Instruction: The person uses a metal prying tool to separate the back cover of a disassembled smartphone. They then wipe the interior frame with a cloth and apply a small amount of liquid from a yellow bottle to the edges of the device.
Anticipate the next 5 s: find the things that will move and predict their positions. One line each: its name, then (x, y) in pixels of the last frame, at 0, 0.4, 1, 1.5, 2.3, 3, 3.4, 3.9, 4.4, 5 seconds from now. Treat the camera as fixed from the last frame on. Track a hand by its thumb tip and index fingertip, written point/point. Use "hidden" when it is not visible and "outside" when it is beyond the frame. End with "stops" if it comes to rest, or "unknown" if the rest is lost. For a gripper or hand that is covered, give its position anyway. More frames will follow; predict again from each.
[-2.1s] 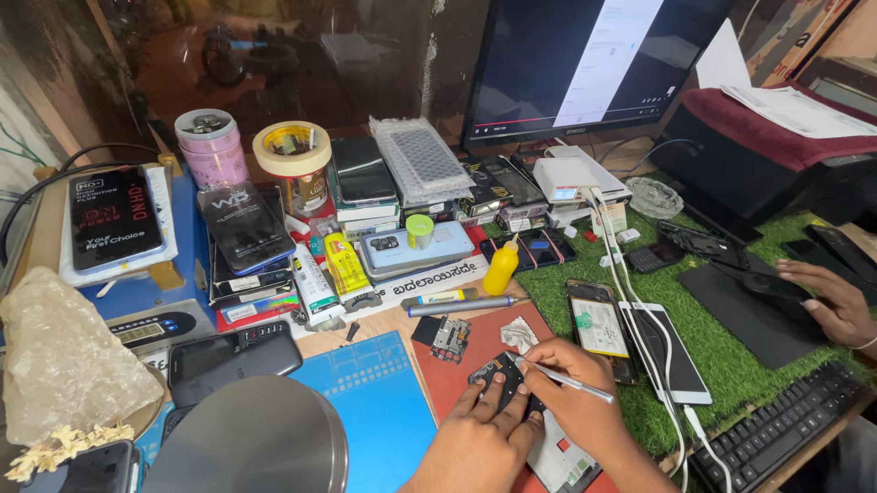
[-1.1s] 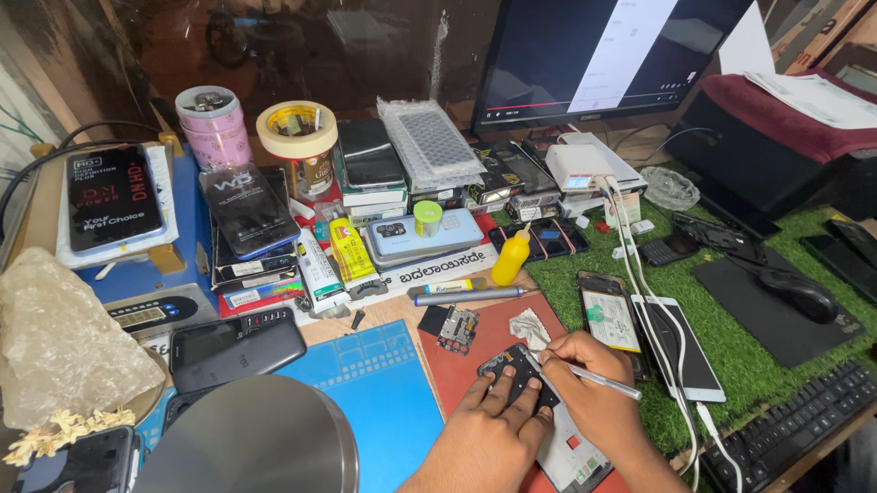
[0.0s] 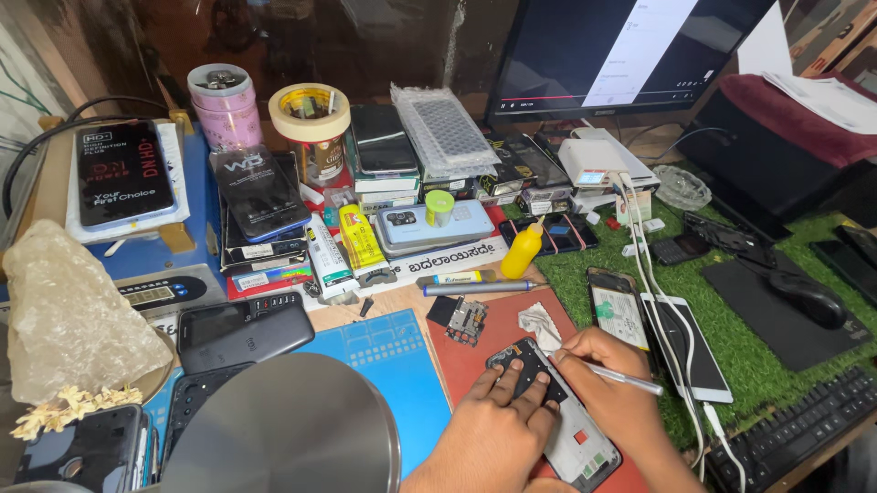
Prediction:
silver metal prying tool: (610, 374) (631, 402) (622, 411) (627, 430) (629, 406) (632, 373) (617, 382) (612, 379) (605, 380) (603, 378)
left hand: (538, 446)/(539, 412) (562, 476)/(534, 414) (538, 444)/(540, 410) (556, 443)/(531, 392) (542, 418)/(532, 410) (543, 407)/(523, 371) (574, 464)/(545, 399) stops
right hand: (561, 358)/(566, 362) (581, 378)/(583, 383) (576, 385)/(578, 380) (573, 406)/(580, 400) (593, 402)/(589, 407) (595, 360)/(584, 360) (577, 373)/(572, 364) (572, 369)/(568, 361) stops

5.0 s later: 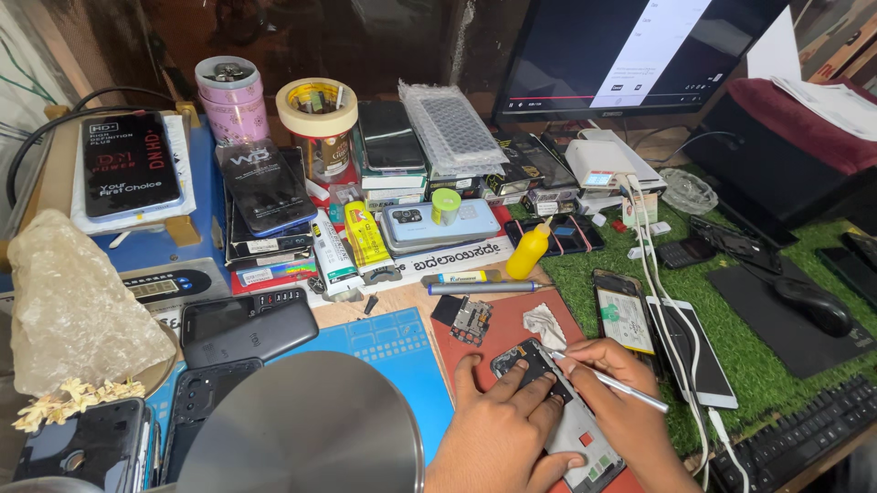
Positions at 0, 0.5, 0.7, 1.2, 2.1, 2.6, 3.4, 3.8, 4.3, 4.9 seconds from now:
silver metal prying tool: (608, 381) (597, 384) (596, 384) (604, 383) (637, 391) (654, 399) (650, 408) (645, 408) (647, 412) (654, 432)
left hand: (576, 468)/(549, 402) (577, 467)/(549, 398) (576, 468)/(548, 399) (581, 466)/(547, 398) (498, 375)/(491, 367) (567, 446)/(550, 406) (567, 447)/(542, 406) stops
right hand: (572, 369)/(567, 360) (560, 369)/(563, 360) (559, 372)/(558, 360) (568, 370)/(566, 362) (599, 379)/(596, 375) (609, 384)/(608, 380) (602, 387)/(605, 387) (598, 388)/(603, 388) (597, 391)/(603, 391) (606, 405)/(610, 406)

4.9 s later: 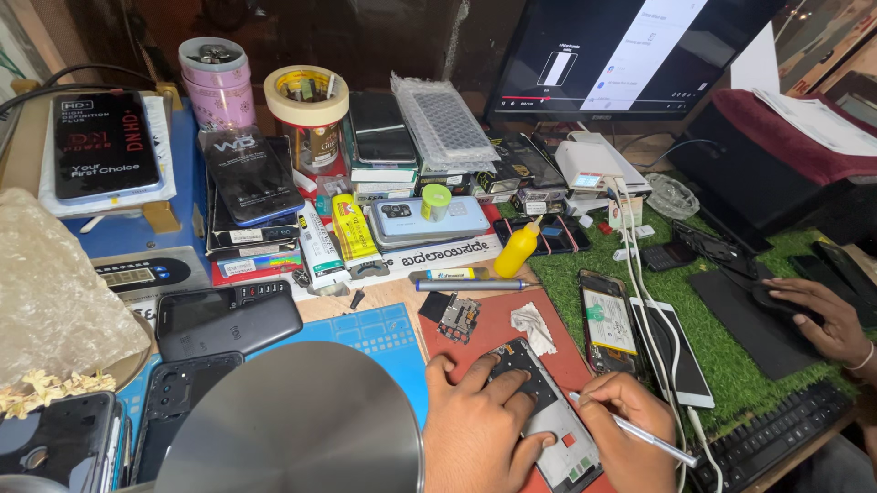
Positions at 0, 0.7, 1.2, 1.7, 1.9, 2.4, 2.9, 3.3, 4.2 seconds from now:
silver metal prying tool: (632, 429) (627, 421) (632, 423) (646, 426) (647, 427) (644, 428) (613, 456) stops
right hand: (586, 402)/(590, 403) (581, 397)/(585, 395) (588, 401)/(591, 399) (602, 403)/(604, 402) (601, 403)/(605, 402) (599, 404)/(602, 404) (588, 425)/(596, 423) (592, 428)/(600, 427) (579, 423)/(583, 416)

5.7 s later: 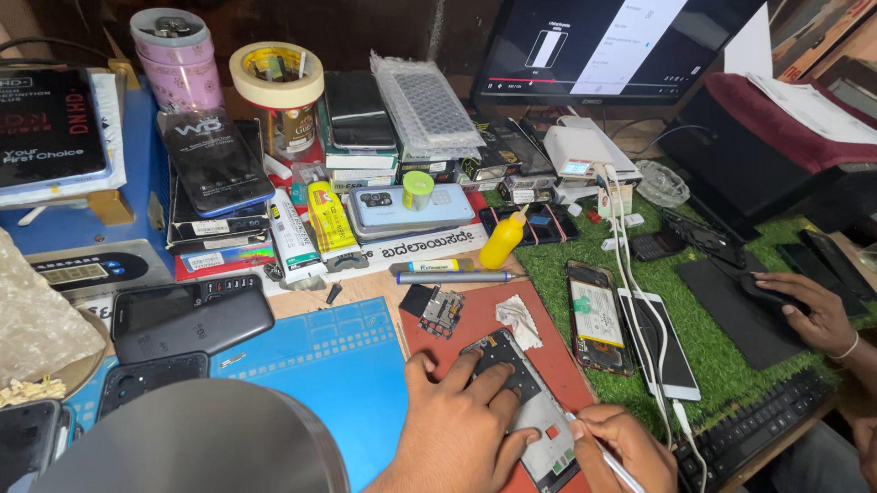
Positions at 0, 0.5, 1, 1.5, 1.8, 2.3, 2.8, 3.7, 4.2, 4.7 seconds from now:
silver metal prying tool: (608, 459) (613, 433) (661, 445) (682, 472) (680, 474) (691, 490) (679, 492) (663, 487) (672, 485) (661, 489)
left hand: (530, 440)/(505, 401) (529, 437)/(506, 403) (531, 439)/(507, 398) (526, 433)/(506, 395) (542, 450)/(505, 366) (544, 490)/(520, 370) outside/(530, 382) (550, 492)/(518, 391) stops
right hand: (579, 427)/(584, 428) (565, 405)/(571, 399) (622, 418)/(623, 418) (636, 448)/(638, 443) (637, 460)/(625, 436) (632, 476)/(629, 458) (647, 485)/(634, 458) (631, 467)/(622, 460) (633, 466)/(622, 455) (625, 471)/(621, 462)

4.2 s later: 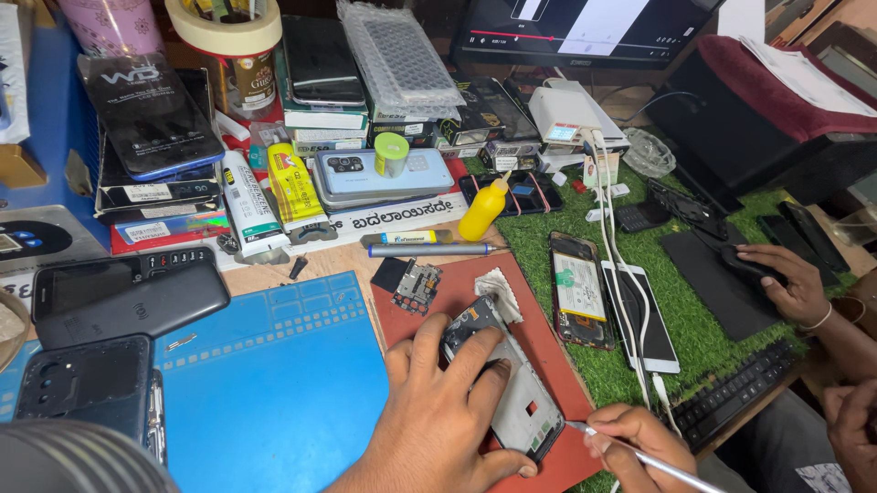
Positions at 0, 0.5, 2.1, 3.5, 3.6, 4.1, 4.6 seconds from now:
disassembled smartphone frame: (508, 382) (509, 384) (536, 381) (529, 375) stops
silver metal prying tool: (647, 459) (635, 463) (593, 490) (596, 487) outside (677, 481) (678, 477)
left hand: (526, 478)/(495, 369) (529, 481)/(496, 371) (509, 410)/(511, 386) (484, 383)/(468, 290) stops
right hand: (609, 441)/(599, 430) (601, 446)/(597, 437) (671, 449)/(662, 431) outside/(610, 481) outside/(611, 479) (615, 463)/(611, 448) (616, 459)/(612, 444)

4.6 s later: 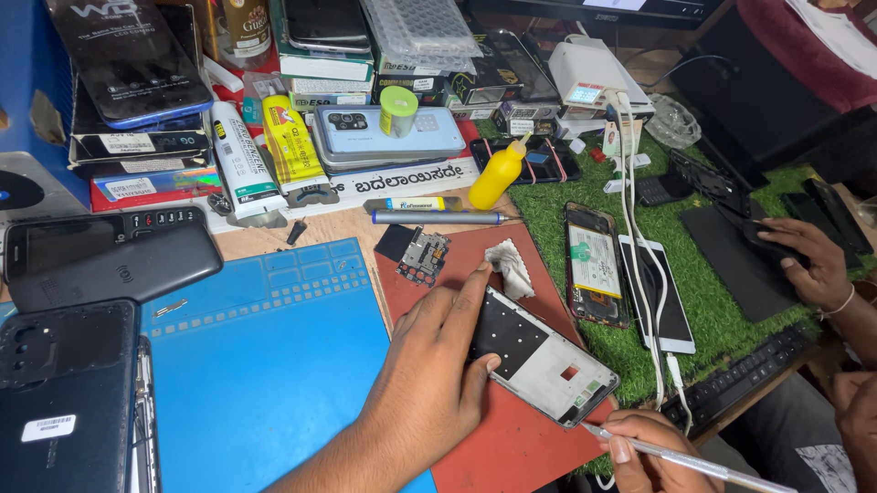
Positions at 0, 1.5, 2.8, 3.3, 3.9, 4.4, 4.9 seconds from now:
disassembled smartphone frame: (539, 355) (538, 357) (532, 360) (457, 374) (551, 355) (541, 363) (539, 363)
silver metal prying tool: (682, 459) (671, 432) (651, 443) (572, 453) (687, 465) outside (642, 486)
left hand: (490, 365)/(479, 264) (489, 366)/(480, 279) (484, 365)/(471, 279) (428, 365)/(414, 290) (508, 357)/(497, 280) (496, 365)/(483, 279) (495, 366)/(476, 284)
right hand: (619, 438)/(616, 423) (614, 427)/(602, 420) (630, 418)/(622, 409) (780, 398)/(781, 374) (601, 434)/(606, 428) (580, 446)/(603, 454) (581, 435)/(599, 447)

